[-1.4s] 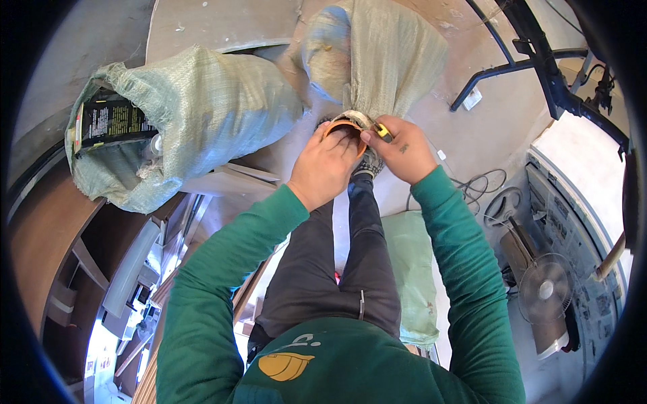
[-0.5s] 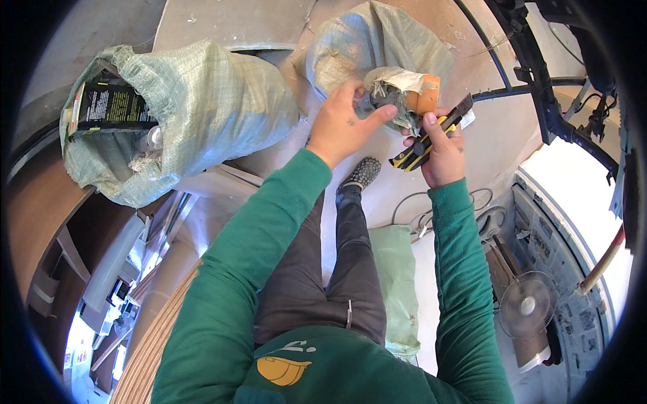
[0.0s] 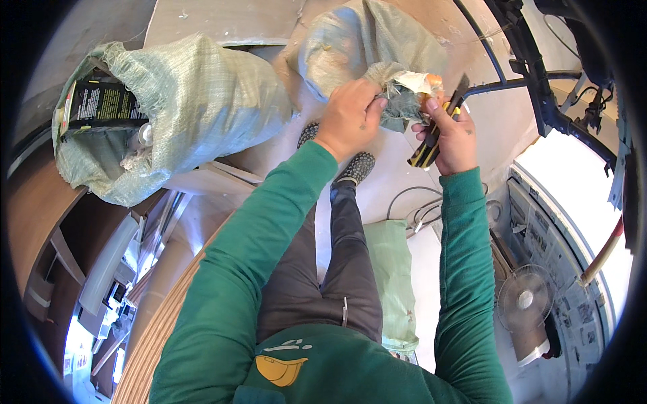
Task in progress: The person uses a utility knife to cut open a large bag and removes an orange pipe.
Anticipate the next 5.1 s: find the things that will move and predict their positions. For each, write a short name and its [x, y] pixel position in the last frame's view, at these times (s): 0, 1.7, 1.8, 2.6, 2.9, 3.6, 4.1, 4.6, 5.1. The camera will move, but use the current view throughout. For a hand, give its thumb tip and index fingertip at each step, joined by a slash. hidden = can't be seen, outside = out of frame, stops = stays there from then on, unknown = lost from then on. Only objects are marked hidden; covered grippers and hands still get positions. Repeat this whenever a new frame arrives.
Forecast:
smaller green woven sack with taped neck: [370, 50] [370, 53] [370, 52] [374, 56] [376, 56] [372, 55] [369, 71] [381, 71] [384, 65]
orange pipe elbow: [432, 88] [406, 115] [407, 115] [411, 118] [425, 116] [417, 122] [421, 175] [419, 234] [427, 267]
yellow and black utility knife: [438, 126] [424, 147] [425, 145] [433, 148] [434, 153] [438, 166] [450, 185] [436, 240] [439, 268]
left hand: [388, 106]/[379, 92] [373, 76]/[377, 97] [372, 77]/[376, 97] [387, 139]/[391, 101] [389, 124]/[371, 86] [334, 101]/[338, 95] [315, 133]/[313, 113] [330, 153]/[329, 123] [348, 123]/[342, 113]
right hand: [433, 99]/[431, 100] [415, 124]/[413, 129] [416, 124]/[414, 128] [431, 120]/[428, 125] [449, 124]/[441, 124] [476, 136]/[452, 124] [437, 176]/[435, 184] [426, 233]/[425, 238] [430, 271]/[431, 263]

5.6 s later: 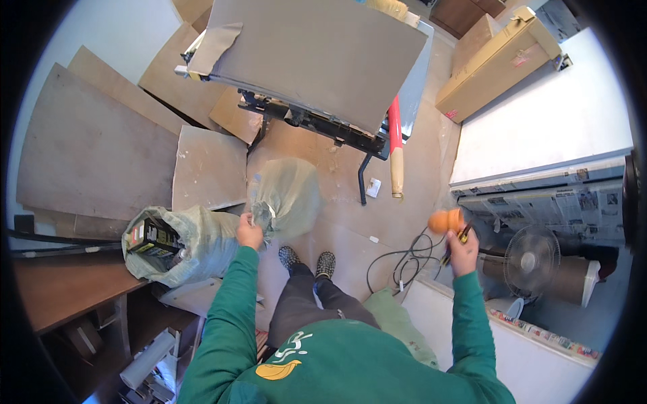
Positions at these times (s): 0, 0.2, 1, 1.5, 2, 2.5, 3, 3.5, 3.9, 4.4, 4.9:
orange pipe elbow: [446, 221] [457, 159] [416, 70] [420, 65] [420, 72] [417, 83] [420, 77] [421, 85] stops
yellow and black utility knife: [461, 237] [477, 177] [424, 75] [431, 86] [430, 99] [437, 103] [439, 98] [439, 196] [375, 226] [289, 212] [299, 200]
left hand: [255, 224]/[250, 214] [261, 232]/[254, 219] [258, 226]/[251, 219] [264, 228]/[267, 223] [265, 231]/[269, 226] [267, 229]/[272, 222] [274, 212]/[269, 226] [275, 215]/[268, 220] [277, 202]/[275, 211] [273, 213]/[275, 215] [274, 223]/[270, 219]
right hand: [450, 231]/[450, 224] [463, 171]/[465, 161] [413, 77]/[408, 70] [417, 88]/[410, 75] [420, 104]/[415, 98] [429, 87]/[430, 88] [430, 79]/[427, 76] [433, 175]/[431, 182] [371, 233]/[375, 232] [289, 222]/[287, 215] [292, 212]/[294, 210]

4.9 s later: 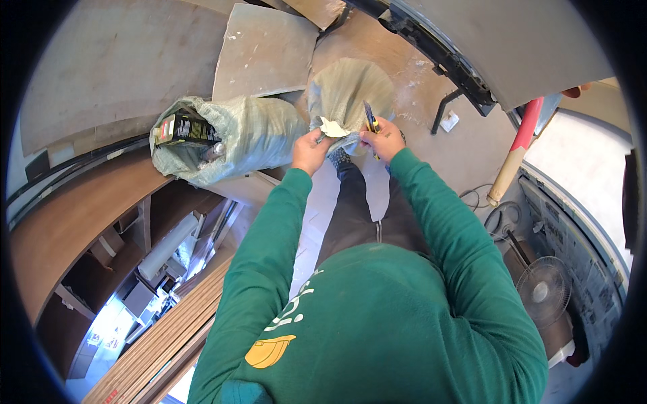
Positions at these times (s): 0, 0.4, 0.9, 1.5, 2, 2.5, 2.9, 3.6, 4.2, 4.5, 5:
yellow and black utility knife: [372, 123] [372, 125] [365, 149] [351, 146] [347, 151] [349, 153] [353, 174] [344, 150] [344, 168] [331, 127] [319, 129]
left hand: [333, 138]/[330, 131] [344, 139]/[345, 130] [339, 135]/[340, 140] [331, 138]/[332, 146] [330, 138]/[327, 148] [316, 138]/[314, 148] [307, 141]/[309, 149] [314, 131]/[320, 138] [311, 136]/[309, 148] [309, 137]/[306, 150] [305, 142]/[301, 156]
right hand: [359, 135]/[361, 132] [363, 137]/[367, 135] [362, 159]/[364, 150] [353, 156]/[357, 158] [347, 156]/[351, 162] [352, 162]/[357, 165] [356, 182]/[359, 187] [349, 160]/[352, 165] [347, 170]/[354, 171] [337, 145]/[344, 149] [329, 143]/[335, 149]

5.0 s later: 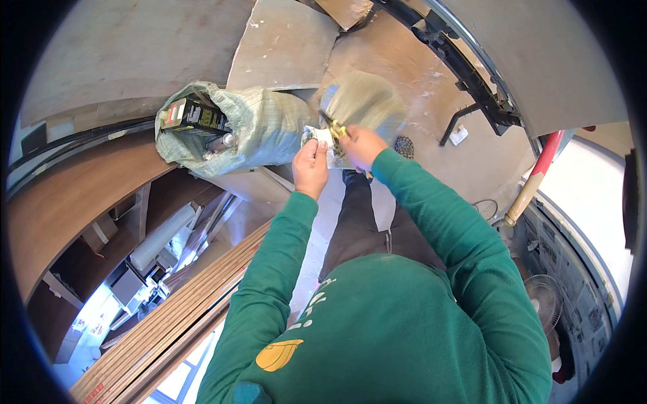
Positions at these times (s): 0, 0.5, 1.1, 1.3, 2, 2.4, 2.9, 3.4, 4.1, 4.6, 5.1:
smaller green woven sack with taped neck: [362, 107] [364, 104] [356, 114] [359, 113] [359, 123] [379, 125] [384, 135] [368, 155] [353, 165] [349, 160] [337, 168]
yellow and black utility knife: [338, 130] [337, 112] [363, 138] [354, 141] [365, 148] [368, 135] [355, 162] [368, 181] [368, 231] [329, 171] [372, 149]
left hand: [323, 143]/[317, 156] [310, 146]/[305, 160] [320, 145]/[325, 143] [316, 144]/[320, 143] [298, 135]/[299, 130] [319, 155]/[324, 149] [316, 168]/[320, 163] [306, 196]/[308, 187] [283, 213]/[280, 197] [297, 221]/[294, 204] [304, 233]/[303, 218]
right hand: [347, 146]/[351, 152] [345, 135]/[349, 143] [363, 146]/[363, 150] [353, 147]/[354, 151] [361, 153]/[362, 161] [361, 143]/[365, 147] [358, 169]/[364, 178] [364, 190]/[366, 198] [363, 230]/[369, 234] [344, 187]/[327, 164] [377, 172]/[375, 160]

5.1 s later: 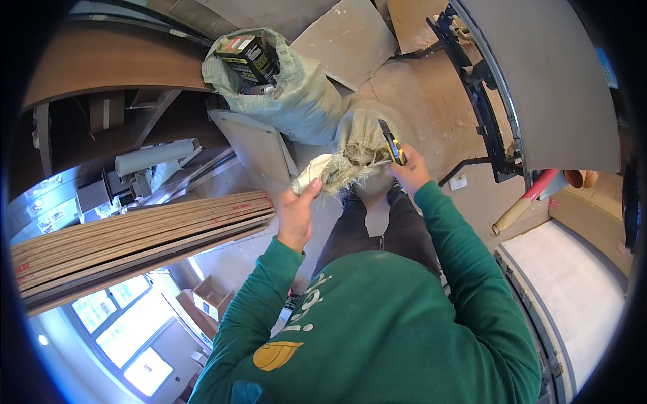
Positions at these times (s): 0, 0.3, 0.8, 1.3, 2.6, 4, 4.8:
smaller green woven sack with taped neck: [362, 143] [359, 150] [357, 146] [348, 149] [338, 156] [330, 159] [323, 160]
yellow and black utility knife: [393, 145] [396, 153] [401, 152] [390, 154] [391, 132] [305, 201] [306, 193]
left hand: [315, 181]/[317, 171] [317, 196]/[321, 196] [355, 166]/[349, 161] [309, 142]/[313, 144] [310, 182]/[305, 177] [295, 217]/[286, 216] [284, 219]/[278, 217]
right hand: [390, 166]/[391, 156] [389, 173]/[386, 157] [389, 171]/[388, 162] [385, 166]/[391, 153] [382, 153]/[394, 145] [310, 207]/[321, 208] [312, 199]/[322, 201]

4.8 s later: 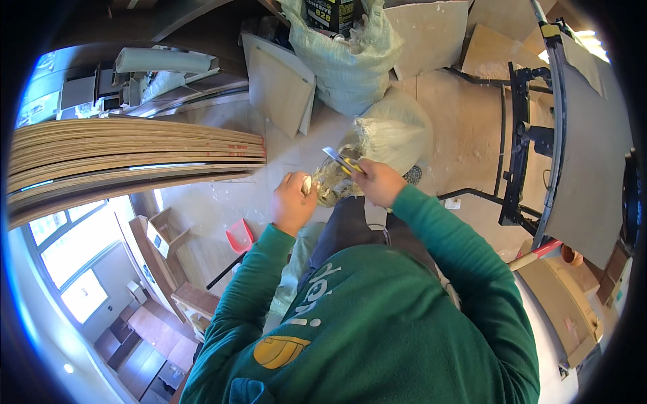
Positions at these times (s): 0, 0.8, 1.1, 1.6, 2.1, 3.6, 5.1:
smaller green woven sack with taped neck: [384, 139] [376, 144] [373, 152] [393, 145] [400, 139] [430, 153] [394, 142]
yellow and black utility knife: [348, 165] [406, 145] [409, 148] [427, 154] [450, 169] [454, 123] [490, 115]
left hand: [314, 184]/[308, 180] [303, 191]/[298, 191] [306, 196]/[308, 189] [356, 194]/[338, 188] [388, 169]/[379, 155] [449, 220]/[435, 217] [370, 190]/[372, 188]
right hand: [354, 175]/[360, 180] [401, 160]/[414, 147] [390, 167]/[402, 160] [413, 168]/[420, 162] [435, 176]/[442, 171] [447, 137]/[455, 123] [477, 111]/[482, 109]

